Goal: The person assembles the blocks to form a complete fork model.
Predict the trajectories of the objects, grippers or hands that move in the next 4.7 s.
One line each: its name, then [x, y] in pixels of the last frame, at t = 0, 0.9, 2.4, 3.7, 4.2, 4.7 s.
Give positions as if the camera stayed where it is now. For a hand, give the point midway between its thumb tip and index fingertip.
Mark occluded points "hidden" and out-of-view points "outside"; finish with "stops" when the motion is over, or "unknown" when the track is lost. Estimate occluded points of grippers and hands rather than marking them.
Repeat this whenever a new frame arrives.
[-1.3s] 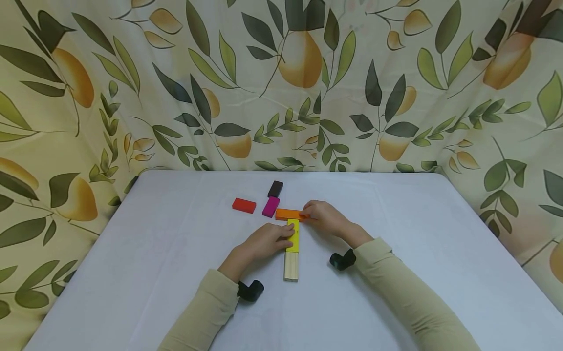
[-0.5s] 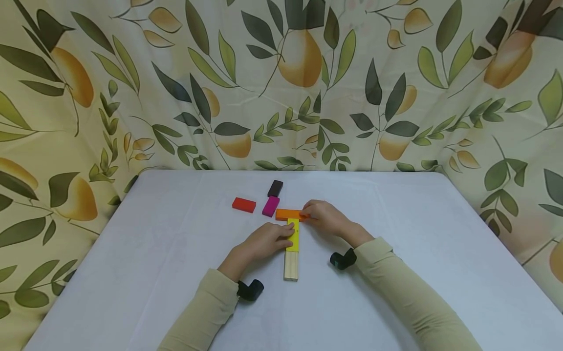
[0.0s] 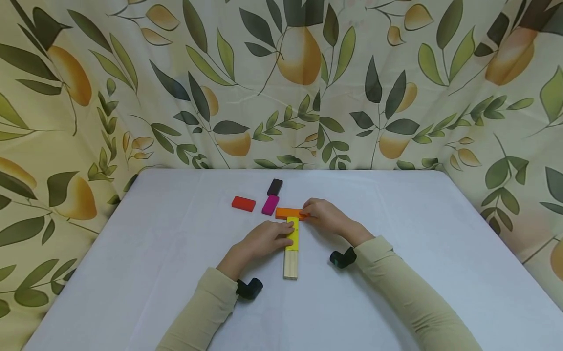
dark brown block: [274, 187] [274, 187] [274, 187] [280, 189] [284, 189] [289, 192]
right hand: [312, 216] [310, 219] [286, 195] [292, 195] [295, 196] [300, 198]

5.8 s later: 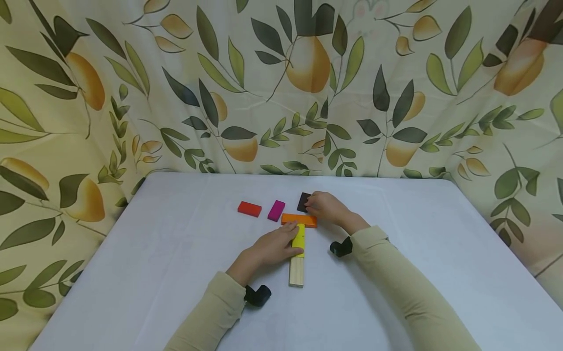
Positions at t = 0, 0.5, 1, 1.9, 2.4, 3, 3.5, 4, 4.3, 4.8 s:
right hand: [316, 209] [319, 211] [324, 212] stops

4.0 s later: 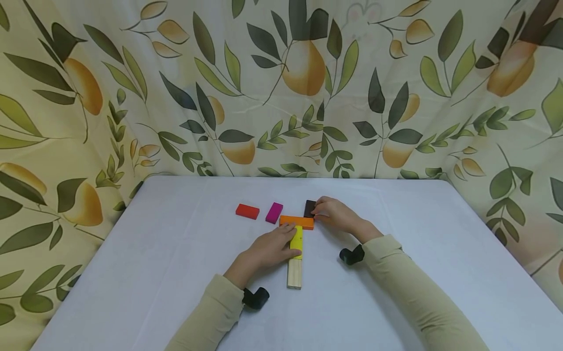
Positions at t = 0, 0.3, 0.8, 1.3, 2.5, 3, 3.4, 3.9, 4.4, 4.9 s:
magenta block: [274, 213] [274, 213] [274, 213] [274, 213] [277, 212] [276, 210] [277, 208] [279, 206] [282, 205] [285, 204]
left hand: [309, 242] [309, 242] [305, 235] [297, 226] [288, 217] [287, 213] [288, 211] [290, 209] [293, 204] [297, 204]
right hand: [323, 217] [323, 217] [320, 217] [310, 225] [304, 241] stops

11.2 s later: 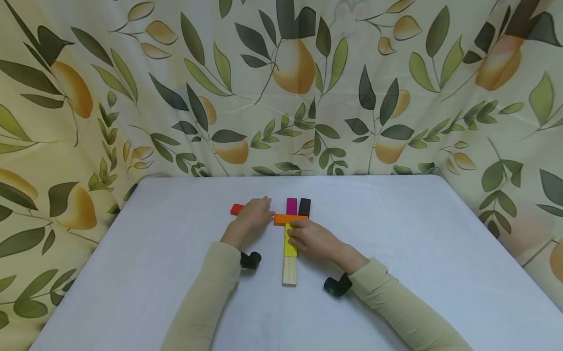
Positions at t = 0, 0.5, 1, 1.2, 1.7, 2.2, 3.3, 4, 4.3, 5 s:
red block: [239, 210] [239, 210] [248, 210] [249, 210] [250, 207] [253, 206] [257, 205] [259, 203] [262, 203] [268, 202]
left hand: [284, 206] [265, 208] [259, 215] [258, 216] [260, 214] [263, 213] [267, 214] [271, 209] [274, 208] [282, 204]

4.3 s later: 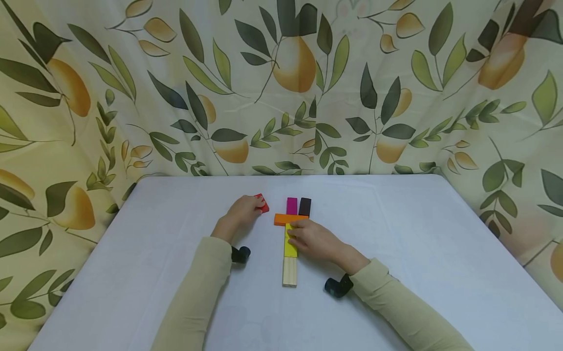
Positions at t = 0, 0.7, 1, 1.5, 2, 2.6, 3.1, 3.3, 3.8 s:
red block: [262, 203] [268, 202] [272, 204] [276, 204] stops
left hand: [274, 207] [282, 203] [286, 202] [289, 204] stops

